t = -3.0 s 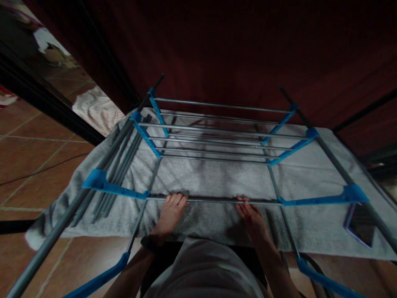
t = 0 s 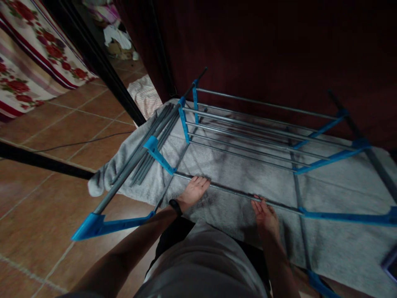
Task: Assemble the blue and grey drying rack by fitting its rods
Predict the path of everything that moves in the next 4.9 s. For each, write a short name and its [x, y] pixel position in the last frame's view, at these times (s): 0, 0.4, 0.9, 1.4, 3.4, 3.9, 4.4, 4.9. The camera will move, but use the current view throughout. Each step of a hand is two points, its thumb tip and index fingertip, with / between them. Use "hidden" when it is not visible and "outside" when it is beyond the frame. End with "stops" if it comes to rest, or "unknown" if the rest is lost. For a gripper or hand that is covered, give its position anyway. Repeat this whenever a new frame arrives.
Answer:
grey metal rod: [236, 192] [232, 190] [229, 190] [227, 189] [234, 192] [229, 190] stops
left hand: [203, 187]/[210, 183] [208, 188]/[210, 182] [205, 186]/[207, 185] [204, 185]/[206, 183] [201, 185]/[200, 182] stops

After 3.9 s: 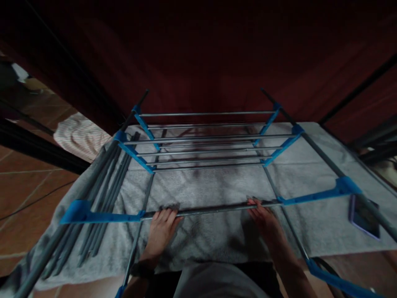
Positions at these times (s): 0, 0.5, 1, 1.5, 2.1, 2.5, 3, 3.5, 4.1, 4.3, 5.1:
right hand: [257, 204]/[255, 202] [249, 207]/[248, 205] stops

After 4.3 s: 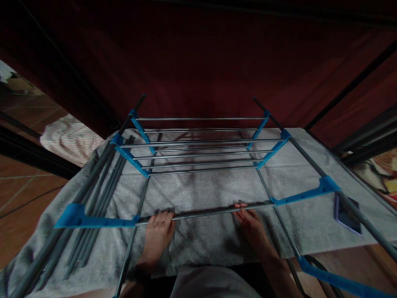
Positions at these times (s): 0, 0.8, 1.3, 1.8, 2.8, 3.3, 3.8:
left hand: [172, 219]/[174, 215] [177, 221]/[177, 218] [177, 221]/[177, 218] [176, 221]/[177, 217] [162, 222]/[164, 216] stops
right hand: [243, 210]/[243, 206] [243, 211]/[243, 207] [240, 210]/[240, 208] [236, 210]/[236, 209] [236, 211]/[236, 208] [260, 206]/[258, 203] [261, 203]/[259, 203]

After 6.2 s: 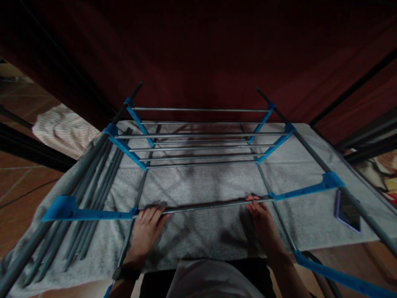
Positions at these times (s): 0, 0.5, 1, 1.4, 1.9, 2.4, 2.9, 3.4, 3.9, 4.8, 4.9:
left hand: [167, 216]/[166, 210] [166, 216]/[166, 211] [165, 215]/[166, 209] [160, 217]/[166, 209] [150, 220]/[155, 208] [160, 219]/[166, 209] [160, 217]/[165, 210] [164, 217]/[165, 210] [165, 217]/[165, 209] [166, 215]/[170, 209] [166, 215]/[170, 209]
right hand: [254, 202]/[255, 199] [253, 204]/[254, 201] [254, 202]/[255, 199] [245, 204]/[245, 201] [235, 205]/[235, 203] [236, 205]/[236, 203] stops

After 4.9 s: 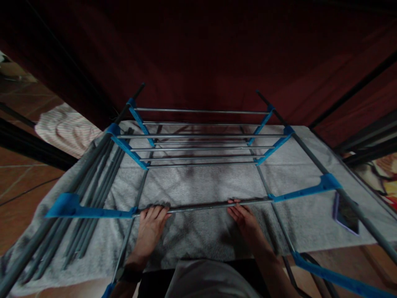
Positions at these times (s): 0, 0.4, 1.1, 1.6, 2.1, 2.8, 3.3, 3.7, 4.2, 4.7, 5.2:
right hand: [238, 205]/[237, 203] [242, 205]/[243, 202] stops

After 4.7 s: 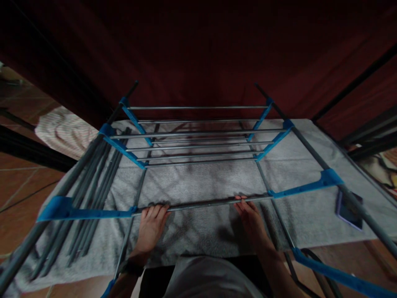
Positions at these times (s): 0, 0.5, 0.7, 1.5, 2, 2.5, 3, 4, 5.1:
right hand: [243, 202]/[243, 200] [243, 200]/[244, 199] [243, 201]/[244, 199] [250, 199]/[251, 199] [250, 199]/[250, 199] [251, 199]/[252, 197] stops

